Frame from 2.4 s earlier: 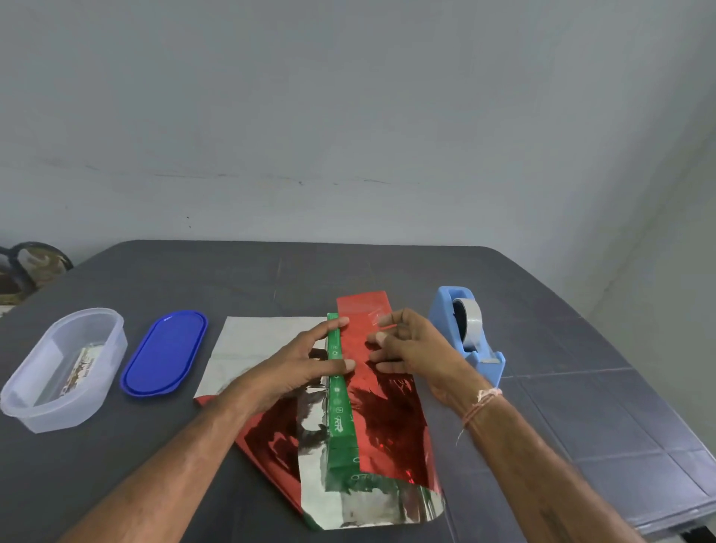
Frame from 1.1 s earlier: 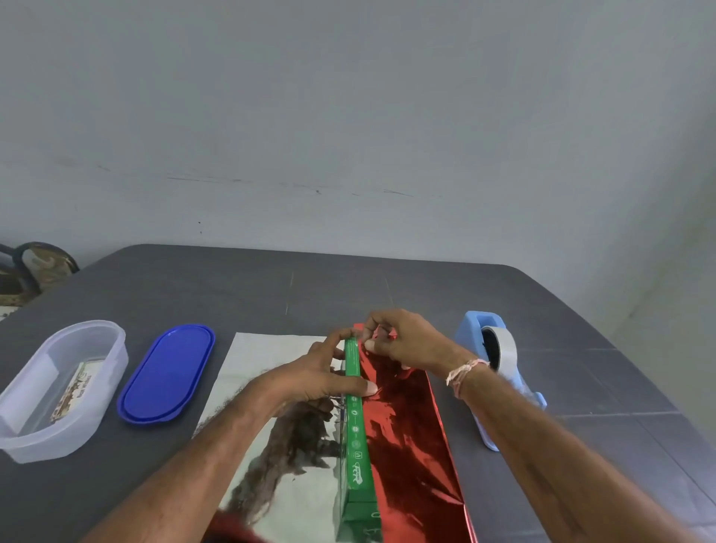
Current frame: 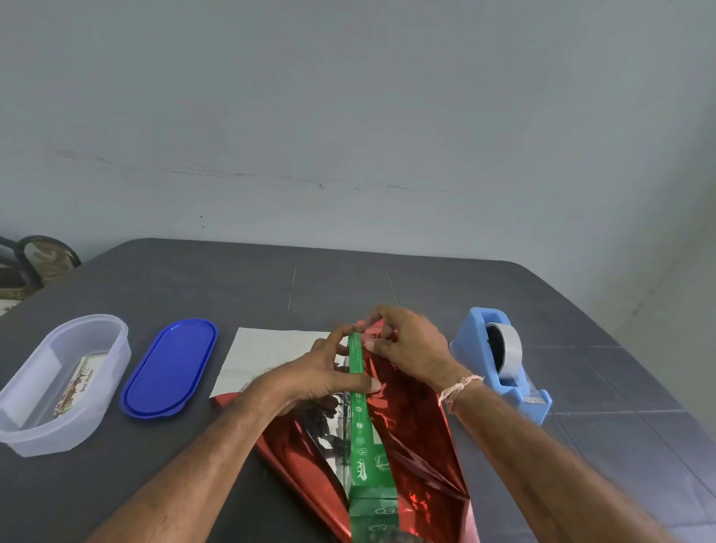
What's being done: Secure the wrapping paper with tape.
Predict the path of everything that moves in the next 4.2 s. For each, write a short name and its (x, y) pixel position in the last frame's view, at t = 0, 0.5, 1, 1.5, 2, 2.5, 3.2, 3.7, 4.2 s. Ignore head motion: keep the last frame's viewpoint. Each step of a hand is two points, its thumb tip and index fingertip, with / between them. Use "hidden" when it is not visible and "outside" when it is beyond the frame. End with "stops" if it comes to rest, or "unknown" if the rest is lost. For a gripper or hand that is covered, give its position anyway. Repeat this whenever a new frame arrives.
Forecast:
red foil wrapping paper: (375, 434) (375, 431) (376, 433) (378, 433) (375, 448) (380, 451) (375, 440) (378, 439) (380, 451)
left hand: (381, 387)/(367, 329) (379, 386)/(369, 330) (381, 387)/(369, 331) (380, 385)/(369, 327) (382, 383)/(350, 334) (375, 386)/(364, 360) (370, 388)/(358, 355) (372, 387)/(358, 355) (379, 402)/(376, 385)
right hand: (366, 340)/(368, 325) (373, 328)/(378, 318) (371, 330)/(379, 319) (350, 334)/(377, 317) (395, 415)/(398, 381) (393, 407)/(389, 375) (383, 356)/(353, 333) (397, 356)/(379, 334) (391, 468)/(397, 407)

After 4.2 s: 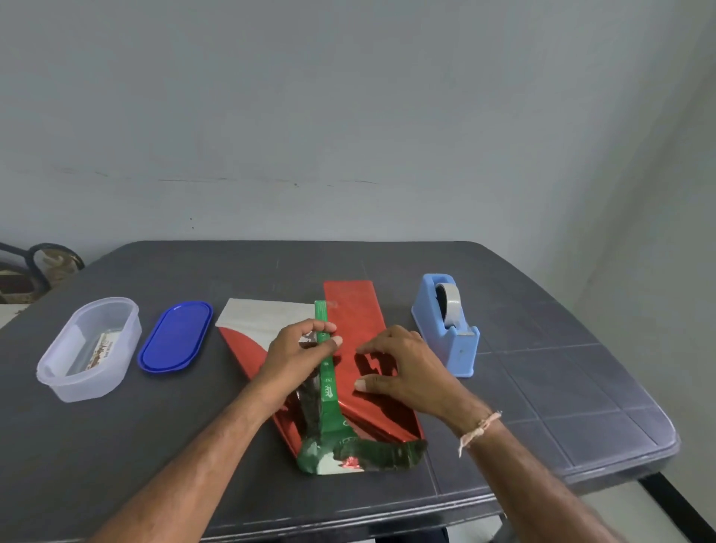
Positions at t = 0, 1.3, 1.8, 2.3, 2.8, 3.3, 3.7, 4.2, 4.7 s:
piece of clear tape: hidden hidden hidden hidden hidden (466, 331) (467, 335) (468, 338) (467, 346)
left hand: (342, 340)/(340, 328) (349, 394)/(343, 349) stops
right hand: (352, 383)/(358, 344) (461, 322)/(462, 335) (458, 323)/(466, 327) (465, 329)/(464, 333) (470, 316)/(471, 327) (468, 331)/(475, 338) (468, 337)/(473, 350) (468, 342)/(466, 354) (467, 349)/(464, 359)

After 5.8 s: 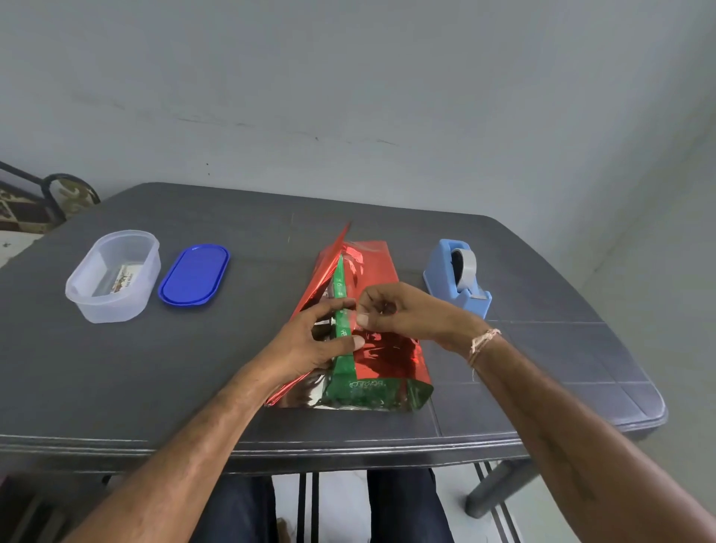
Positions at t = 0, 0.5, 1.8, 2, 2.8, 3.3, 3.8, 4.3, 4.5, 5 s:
red foil wrapping paper: (360, 330) (359, 331) (359, 327) (359, 326) (360, 324) (357, 322) (328, 321) (320, 316) stops
green box: (342, 325) (342, 324) (342, 320) (342, 319) (342, 321) (341, 318) (341, 317) (343, 308) stops
left hand: (365, 340)/(359, 299) (367, 341)/(358, 299) (363, 341)/(358, 301) (364, 340)/(358, 301) (362, 340)/(360, 301) (342, 299)/(331, 280) (292, 315)/(258, 279) (254, 327)/(247, 294) (247, 322)/(250, 297) (249, 299)/(249, 298)
right hand: (356, 319)/(363, 323) (345, 324)/(359, 324) (353, 320)/(365, 307) (363, 316)/(368, 304) (354, 322)/(370, 299) (368, 315)/(381, 282) (326, 315)/(344, 273) (327, 318)/(346, 273) (327, 317)/(346, 272) (328, 318)/(363, 262)

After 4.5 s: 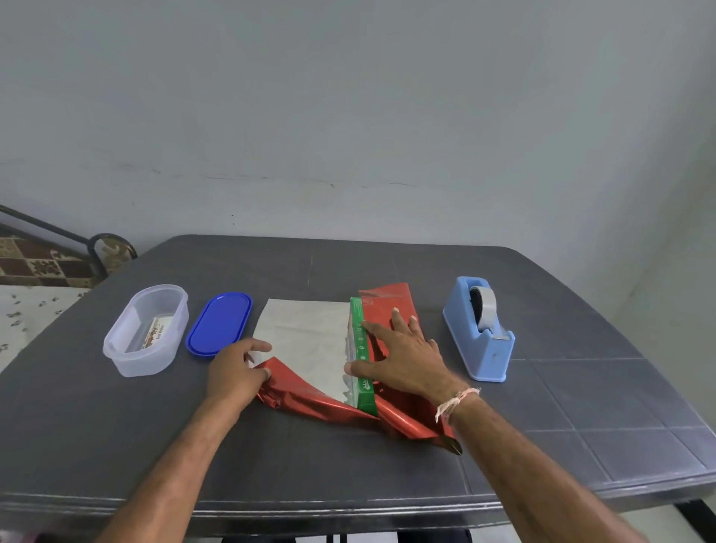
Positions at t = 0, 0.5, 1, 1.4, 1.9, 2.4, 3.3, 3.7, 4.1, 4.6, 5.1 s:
red foil wrapping paper: (341, 363) (342, 365) (342, 366) (343, 363) (354, 357) (383, 365) (404, 369) (405, 365) (399, 365) (395, 368) (395, 369)
left hand: (268, 371)/(271, 346) (270, 348)/(270, 347) (258, 379)/(266, 344) (259, 379)/(264, 335) (299, 367)/(302, 296) (362, 352)/(359, 287) (423, 307)/(401, 294) (410, 280)/(412, 309) (383, 332)/(379, 303) (398, 351)/(369, 310) (402, 352)/(372, 310)
right hand: (345, 365)/(364, 317) (346, 366)/(379, 306) (350, 364)/(384, 307) (348, 365)/(379, 309) (347, 366)/(380, 312) (365, 350)/(373, 341) (425, 347)/(436, 333) (419, 327)/(429, 348) (421, 347)/(437, 367) (420, 352)/(429, 371) (418, 345)/(428, 365)

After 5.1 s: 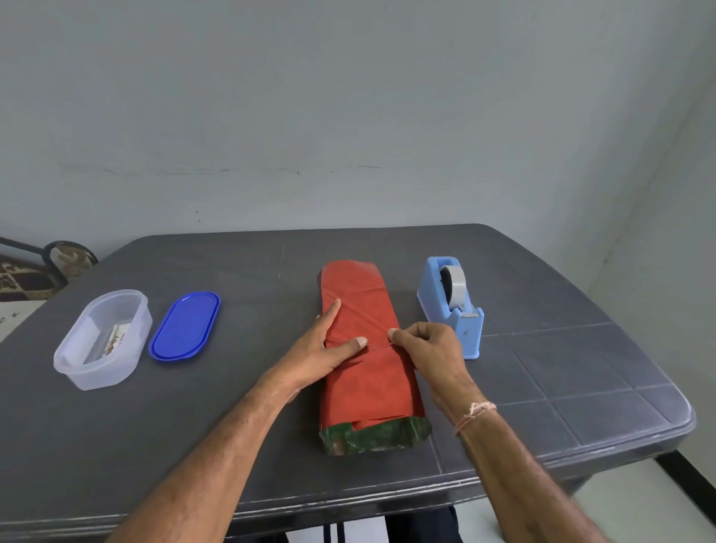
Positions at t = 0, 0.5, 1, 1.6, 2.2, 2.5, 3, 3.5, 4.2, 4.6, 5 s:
red foil wrapping paper: (365, 356) (366, 355) (365, 355) (366, 352) (365, 352) (366, 353) (355, 355) (340, 362) stops
left hand: (369, 339)/(340, 299) (372, 338)/(320, 297) (381, 358)/(333, 300) (380, 356)/(333, 300) (377, 340)/(337, 299) (353, 306)/(336, 283) (352, 311)/(331, 283) (361, 329)/(349, 306) (381, 362)/(364, 312) (384, 373)/(364, 312) (381, 373)/(362, 312)
right hand: (388, 331)/(398, 350) (388, 331)/(398, 349) (387, 340)/(399, 350) (370, 297)/(402, 317) (379, 307)/(386, 315) (379, 308)/(386, 313) (375, 310)/(383, 315) (361, 312)/(370, 319) (372, 333)/(378, 342) (385, 332)/(388, 338) (442, 326)/(474, 317)

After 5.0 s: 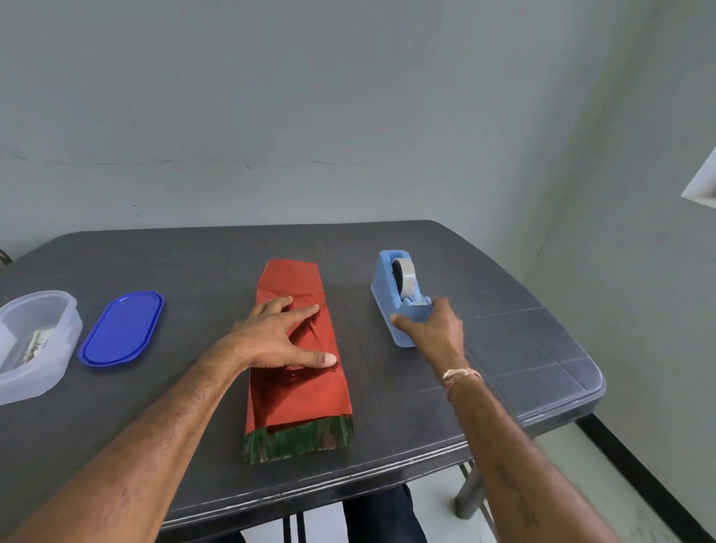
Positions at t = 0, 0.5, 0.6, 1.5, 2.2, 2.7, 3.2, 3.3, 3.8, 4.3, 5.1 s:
right hand: (395, 315)/(424, 306) (402, 286)/(408, 297) (403, 285)/(409, 294) (406, 284)/(408, 286) (409, 291)/(415, 297) (408, 302)/(413, 311) (407, 304)/(411, 312) (406, 304)/(411, 313) (408, 306)/(411, 316) (410, 307)/(420, 315) (408, 308)/(413, 321)

